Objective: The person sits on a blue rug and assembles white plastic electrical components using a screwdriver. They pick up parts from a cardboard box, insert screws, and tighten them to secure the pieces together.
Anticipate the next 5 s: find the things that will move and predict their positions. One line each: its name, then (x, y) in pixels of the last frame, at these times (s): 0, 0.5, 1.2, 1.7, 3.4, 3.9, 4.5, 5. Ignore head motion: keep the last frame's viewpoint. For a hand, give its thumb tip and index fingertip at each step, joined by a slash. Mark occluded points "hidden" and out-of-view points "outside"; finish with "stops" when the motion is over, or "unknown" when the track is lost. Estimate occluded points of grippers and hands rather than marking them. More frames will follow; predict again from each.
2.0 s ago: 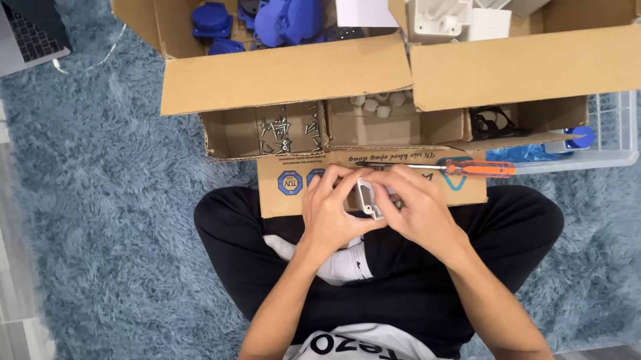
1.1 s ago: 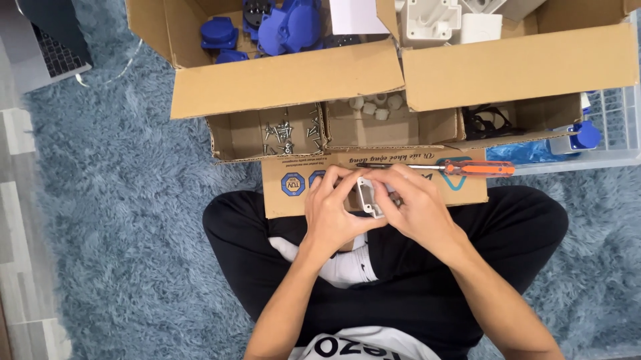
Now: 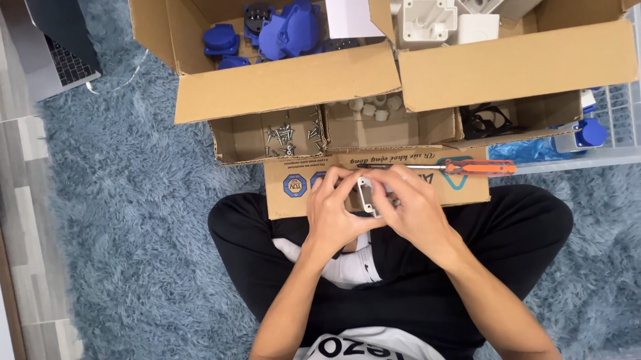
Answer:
white plastic socket housing: (371, 197) (371, 196) (371, 194) (375, 201) (449, 289) outside (540, 14) hidden
left hand: (390, 213)/(366, 172) (391, 214)/(370, 171) (391, 214)/(370, 172) (393, 226)/(369, 179) (414, 296)/(449, 233) (562, 38)/outside (558, 30)/outside (484, 229)/(494, 206)
right hand: (374, 181)/(364, 179) (374, 184)/(365, 183) (378, 187)/(368, 185) (422, 193)/(414, 187) unknown

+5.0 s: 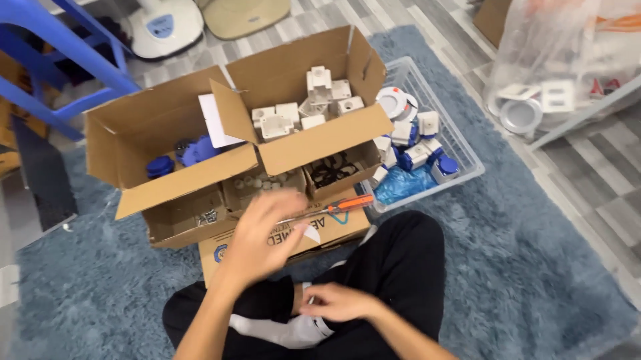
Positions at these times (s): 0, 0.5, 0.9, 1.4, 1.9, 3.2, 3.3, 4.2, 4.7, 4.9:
white socket with blue lid: (404, 133) (404, 133) (403, 136) (402, 139) (378, 219) (273, 242) stops
left hand: (304, 223)/(304, 208) (229, 314)/(226, 303) (214, 324)/(197, 311) (211, 321)/(198, 310) (235, 306)/(231, 294) (263, 245)/(270, 231) (268, 248)/(273, 234) (271, 247)/(272, 231) (267, 248)/(264, 233) (269, 242)/(266, 230)
right hand: (303, 310)/(306, 311) (399, 140)/(402, 142) (377, 148)/(385, 131) (388, 139)/(403, 124) (392, 222)/(382, 195) (281, 256)/(278, 223) (281, 255)/(279, 223) stops

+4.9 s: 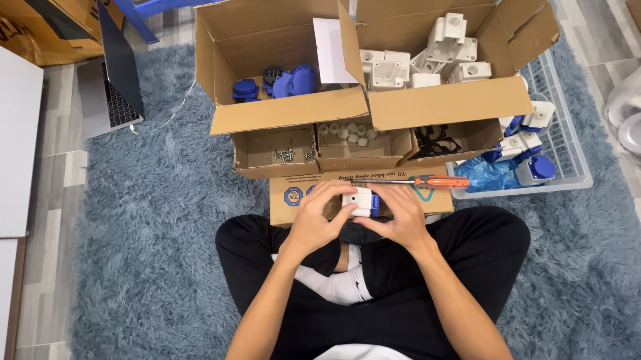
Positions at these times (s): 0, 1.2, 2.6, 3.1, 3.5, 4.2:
white socket with blue lid: (361, 202) (359, 201) (360, 201) (361, 203) (357, 205) (343, 198)
orange-handled screwdriver: (413, 182) (413, 182) (413, 182) (413, 182) (413, 182) (434, 191)
small white threaded cap: (353, 198) (322, 171) (342, 147) hidden hidden hidden
left hand: (355, 204)/(356, 190) (312, 164)/(332, 159) (344, 154)/(351, 155) (356, 184)/(358, 179) (369, 217)/(363, 193) (355, 210)/(350, 187)
right hand: (357, 214)/(368, 183) (356, 213)/(368, 182) (356, 215)/(367, 183) (357, 215)/(368, 184) (396, 215)/(412, 178) (465, 202)/(473, 192)

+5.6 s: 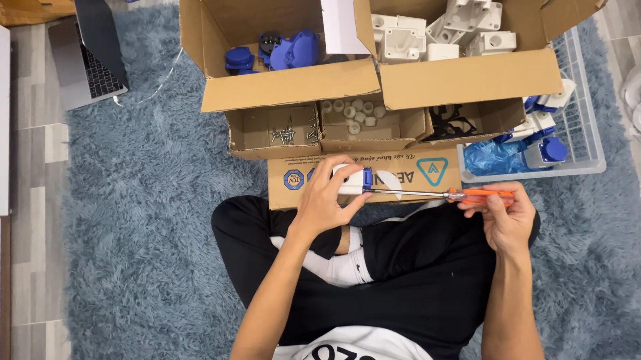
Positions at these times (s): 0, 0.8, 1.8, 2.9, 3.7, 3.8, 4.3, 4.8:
right hand: (492, 194)/(487, 190) (471, 211)/(479, 202) (477, 191)/(465, 188) (467, 206)/(470, 193) (473, 196)/(461, 197) (470, 203)/(466, 197) (477, 192)/(464, 198) (469, 210)/(471, 195)

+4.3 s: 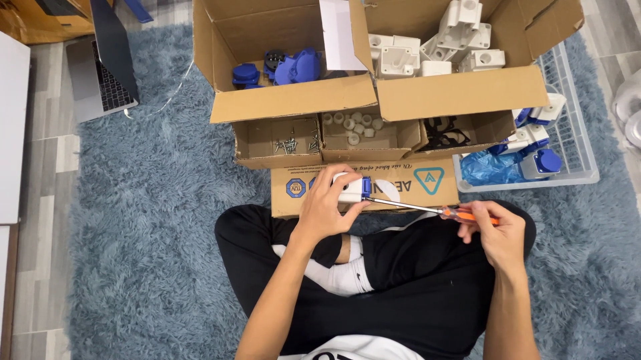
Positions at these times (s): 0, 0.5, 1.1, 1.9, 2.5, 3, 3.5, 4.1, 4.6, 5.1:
orange-handled screwdriver: (442, 211) (444, 210) (445, 210) (445, 213) (453, 214) (461, 212) (458, 209) (454, 209) (449, 208) (443, 205)
small metal screw: (368, 199) (367, 198) (367, 199) (368, 201) (366, 198) (301, 149) hidden hidden hidden hidden
left hand: (369, 200)/(359, 177) (368, 200)/(359, 176) (369, 200)/(359, 177) (363, 201)/(357, 178) (366, 197)/(369, 189) (300, 151)/(297, 153) (364, 207)/(350, 172) (364, 206)/(354, 195) (364, 207)/(351, 197) (370, 209)/(365, 186)
right hand: (475, 202)/(462, 208) (467, 220)/(469, 206) (466, 225)/(471, 207) (470, 227)/(474, 221) (479, 232)/(484, 231) (491, 232)/(497, 226) (493, 222)/(494, 213) (497, 216)/(500, 208) (489, 213)/(491, 207) (483, 207)/(481, 203)

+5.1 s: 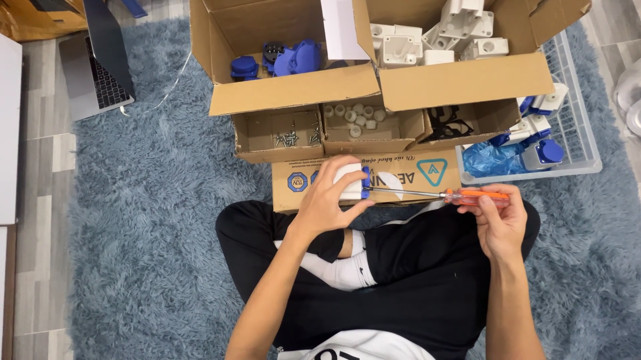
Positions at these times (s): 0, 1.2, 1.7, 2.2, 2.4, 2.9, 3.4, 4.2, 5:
right hand: (485, 196)/(483, 192) (468, 201)/(465, 191) (471, 191)/(462, 194) (470, 199)/(464, 187) (473, 191)/(465, 193) (469, 191)/(464, 184) (463, 203)/(474, 184) (464, 202)/(468, 187) (466, 197)/(467, 182)

